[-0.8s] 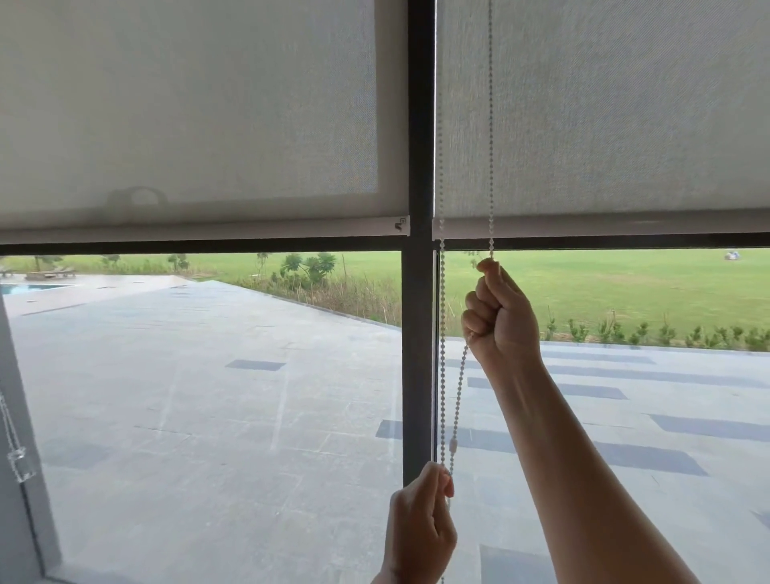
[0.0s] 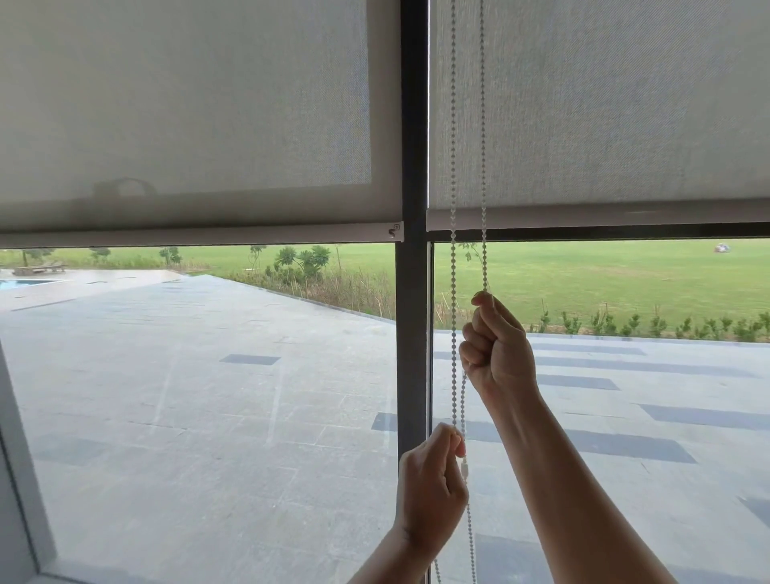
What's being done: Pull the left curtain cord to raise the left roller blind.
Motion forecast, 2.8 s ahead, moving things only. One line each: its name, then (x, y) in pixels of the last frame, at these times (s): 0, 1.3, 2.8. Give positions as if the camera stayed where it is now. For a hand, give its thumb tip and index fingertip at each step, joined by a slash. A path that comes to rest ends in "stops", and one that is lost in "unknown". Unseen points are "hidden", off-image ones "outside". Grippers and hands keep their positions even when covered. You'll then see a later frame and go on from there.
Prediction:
white beaded blind cord: (476, 331) (485, 318) (484, 327)
left hand: (439, 441)/(458, 453) (459, 459)/(472, 474) (472, 469)/(479, 493)
right hand: (476, 298)/(472, 300) (485, 261)/(471, 271) (482, 287)/(464, 293)

